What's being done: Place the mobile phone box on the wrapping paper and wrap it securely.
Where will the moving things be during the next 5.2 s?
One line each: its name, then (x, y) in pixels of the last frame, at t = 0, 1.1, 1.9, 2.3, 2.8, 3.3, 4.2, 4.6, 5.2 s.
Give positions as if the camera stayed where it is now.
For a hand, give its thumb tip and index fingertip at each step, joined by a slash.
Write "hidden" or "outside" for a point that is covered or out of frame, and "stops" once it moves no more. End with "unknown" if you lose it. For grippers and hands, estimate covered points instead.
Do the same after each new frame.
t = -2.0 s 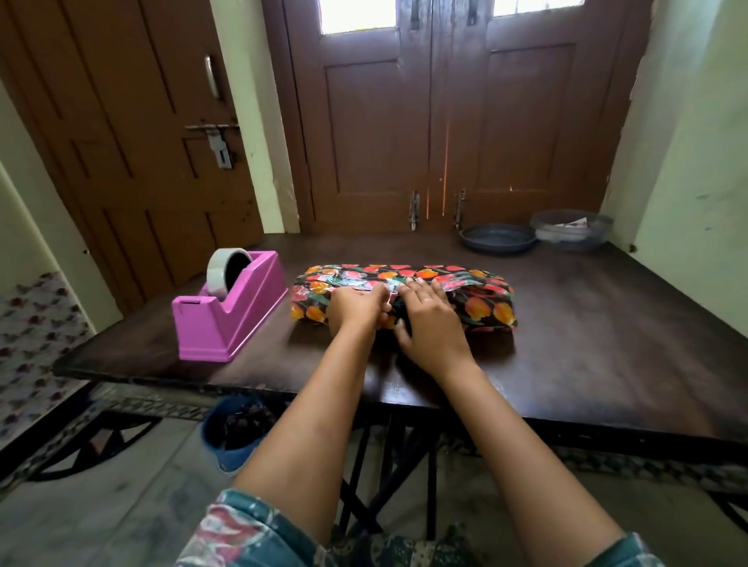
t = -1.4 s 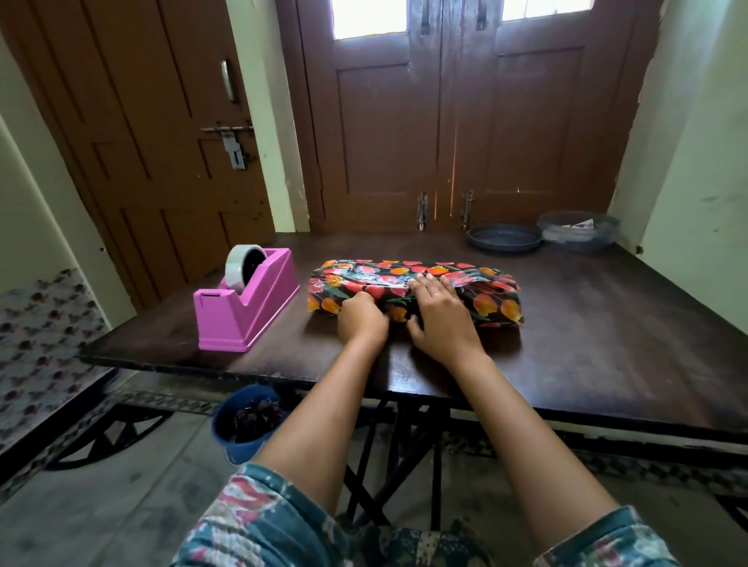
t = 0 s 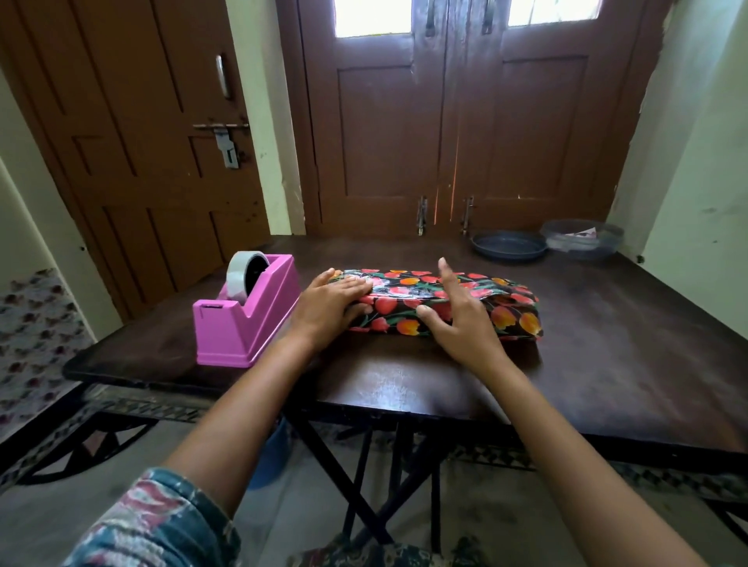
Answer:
piece of clear tape: hidden hidden hidden hidden (203, 314) (203, 317) (365, 255) (374, 273) (375, 287)
left hand: (368, 300)/(370, 274) (216, 279)/(208, 297) (212, 252)/(233, 281) (211, 277)/(214, 285) (206, 318)/(207, 326) (210, 318)/(209, 329) (360, 252)/(352, 270) (373, 275)/(366, 287) (374, 287)/(352, 285)
right hand: (417, 305)/(437, 257) (372, 317)/(372, 278) (375, 319)/(374, 278) (376, 320)/(374, 279) (378, 319)/(374, 279) (378, 320)/(373, 280) (368, 320)/(374, 274) (356, 315)/(398, 257) (361, 313)/(402, 257)

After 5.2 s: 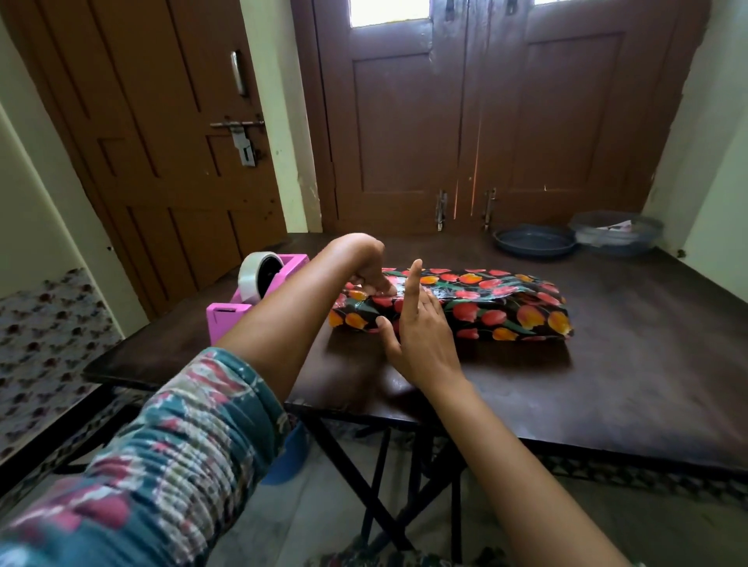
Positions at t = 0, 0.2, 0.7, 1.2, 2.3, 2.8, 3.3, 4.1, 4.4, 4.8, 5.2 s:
piece of clear tape: (392, 289) (388, 290) (377, 294) (391, 289) (391, 289) (391, 289) hidden hidden hidden hidden hidden
left hand: (390, 288)/(368, 286) (386, 293)/(345, 299) (363, 304)/(361, 309) (379, 306)/(406, 291) (369, 287)/(382, 284) (330, 275)/(335, 269) (241, 288)/(234, 300) (218, 278)/(230, 294) (215, 280)/(223, 291) (216, 308)/(216, 319) (225, 317)/(221, 332)
right hand: (377, 316)/(420, 257) (381, 319)/(420, 259) (381, 320)/(423, 258) (410, 316)/(443, 263) (472, 341)/(473, 308) (471, 329)/(468, 287) (471, 329)/(469, 289) stops

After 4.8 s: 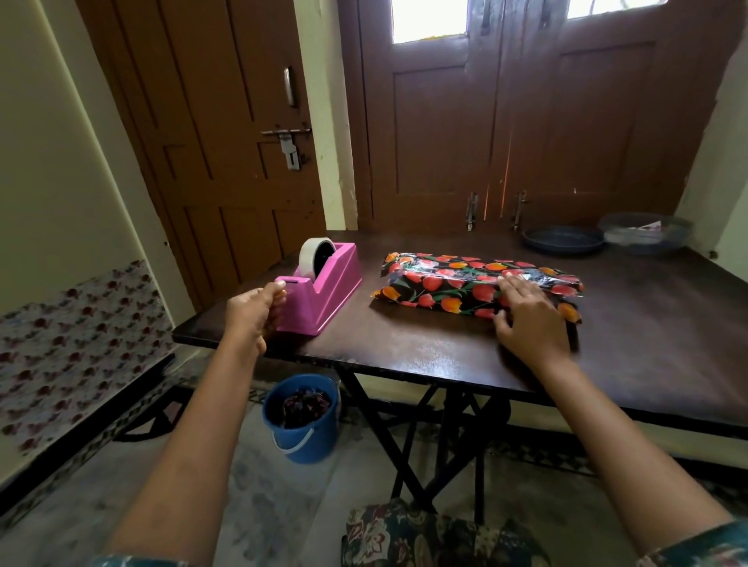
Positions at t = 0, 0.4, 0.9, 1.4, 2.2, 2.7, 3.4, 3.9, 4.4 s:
piece of clear tape: (283, 283) (286, 288) (299, 283) (499, 247) (516, 277) (517, 280) (508, 281) (509, 282) hidden
left hand: (285, 280)/(286, 289) (291, 289)/(288, 301) (301, 282)/(304, 292) (498, 243)/(491, 259) (512, 278)/(501, 280) (518, 278)/(488, 274) (499, 281)/(486, 269) (508, 292)/(492, 274) (523, 291)/(515, 278)
right hand: (502, 312)/(501, 276) (503, 310)/(502, 276) (498, 303)/(506, 265) (513, 295)/(518, 261) (527, 297)/(525, 273) (527, 298)/(532, 265) stops

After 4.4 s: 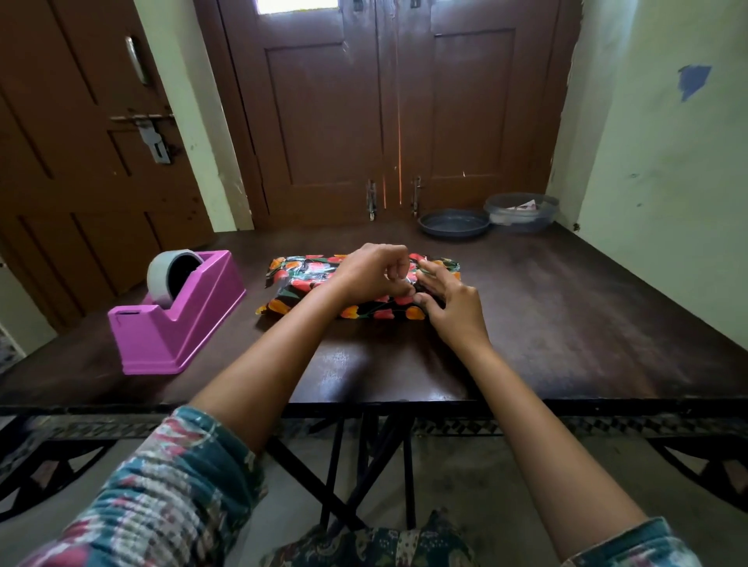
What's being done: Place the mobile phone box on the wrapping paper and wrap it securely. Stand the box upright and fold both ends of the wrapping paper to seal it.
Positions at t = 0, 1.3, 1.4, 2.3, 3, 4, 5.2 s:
box wrapped in tulip-print paper: (360, 288) (369, 282) (369, 288) (363, 317) (362, 237) (354, 253) (357, 256)
left hand: (410, 289)/(400, 277) (350, 254)/(346, 246) (346, 256)/(345, 259) (345, 271)/(352, 277) (347, 224)/(314, 163) (351, 222)/(312, 146) (352, 238)/(318, 168)
right hand: (417, 297)/(419, 261) (430, 288)/(429, 246) (435, 285)/(431, 245) (369, 269)/(396, 256) (359, 205)/(404, 177) (273, 95)/(299, 103) (305, 118)/(328, 113)

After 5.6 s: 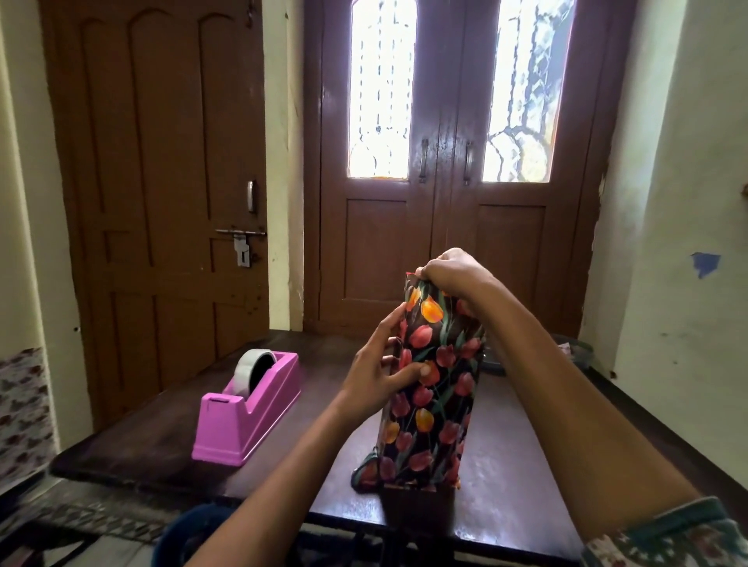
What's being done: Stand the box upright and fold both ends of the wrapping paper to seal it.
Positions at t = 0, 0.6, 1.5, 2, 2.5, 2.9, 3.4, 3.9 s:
left hand: (430, 363)/(407, 303) (426, 363)/(402, 304) (422, 363)/(398, 304) (424, 366)/(402, 308) (421, 367)/(399, 306) (421, 355)/(397, 292) (439, 344)/(427, 290) (419, 345)/(429, 323)
right hand: (421, 274)/(425, 285) (415, 250)/(419, 280) (398, 252)/(390, 244) (422, 288)/(408, 289) (414, 270)/(422, 291) (428, 296)/(428, 291) (434, 286)/(449, 298) (450, 311)/(454, 296)

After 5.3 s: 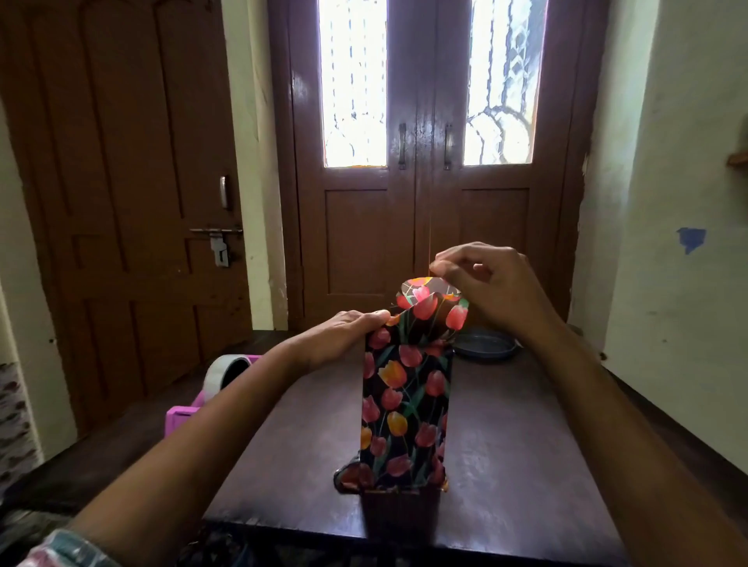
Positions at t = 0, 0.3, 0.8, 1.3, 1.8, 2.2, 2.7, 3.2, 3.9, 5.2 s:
left hand: (392, 313)/(404, 342) (395, 326)/(413, 325) (397, 341)/(412, 326) (396, 335)/(413, 320) (400, 343)/(420, 322) (393, 345)/(414, 330) (390, 341)/(410, 317) (367, 315)/(375, 293) (197, 394)/(190, 417) (178, 421)/(179, 425)
right hand: (434, 258)/(428, 263) (406, 297)/(402, 292) (419, 285)/(418, 311) (431, 296)/(409, 292) (410, 341)/(411, 274) (403, 325)/(400, 282) (408, 331)/(406, 313) (410, 336)/(408, 321) (410, 337)/(406, 327) (411, 332)/(408, 320)

